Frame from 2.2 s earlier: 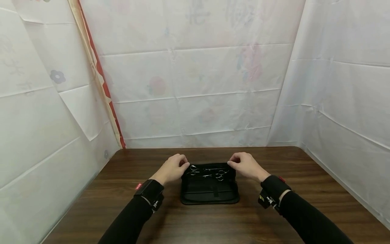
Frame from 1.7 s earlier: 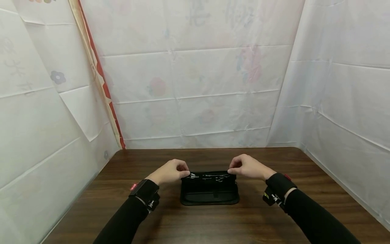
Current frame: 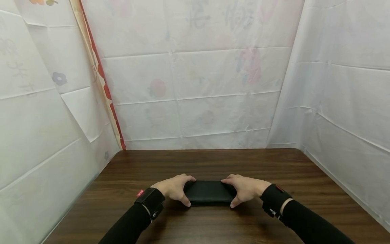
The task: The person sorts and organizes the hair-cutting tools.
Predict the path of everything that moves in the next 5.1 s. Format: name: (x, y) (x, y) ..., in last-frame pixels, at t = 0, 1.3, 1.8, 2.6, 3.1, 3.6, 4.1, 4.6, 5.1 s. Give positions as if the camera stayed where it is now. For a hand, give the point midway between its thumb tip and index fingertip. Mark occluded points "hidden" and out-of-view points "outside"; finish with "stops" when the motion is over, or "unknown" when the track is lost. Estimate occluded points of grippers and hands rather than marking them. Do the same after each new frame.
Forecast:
left hand: (188, 194) (195, 190) stops
right hand: (221, 194) (220, 188) (219, 187) (230, 182) (229, 178) (231, 178) (231, 179) stops

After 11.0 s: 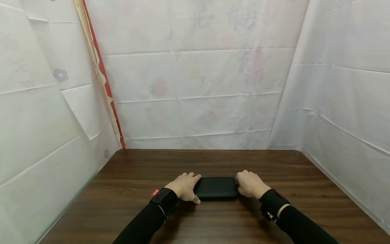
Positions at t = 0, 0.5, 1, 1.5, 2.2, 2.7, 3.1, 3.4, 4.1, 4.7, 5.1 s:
right hand: (237, 186) (238, 185) (238, 187) (238, 188) (237, 190) (238, 192) (238, 191) (239, 191) (239, 192) (239, 195) (238, 196)

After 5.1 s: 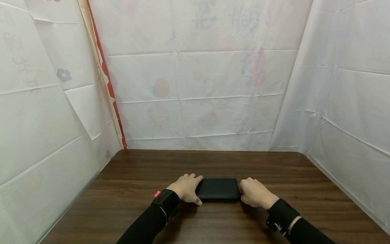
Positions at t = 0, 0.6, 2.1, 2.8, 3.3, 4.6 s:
right hand: (240, 198) (239, 200) (237, 200) (237, 201) (236, 201) (233, 205)

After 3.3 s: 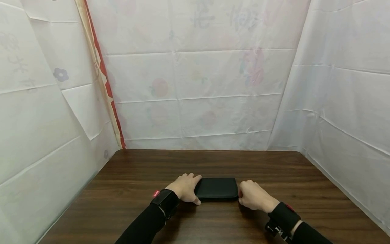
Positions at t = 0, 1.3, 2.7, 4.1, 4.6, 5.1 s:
right hand: (235, 201) (232, 204) (229, 206) (225, 207) stops

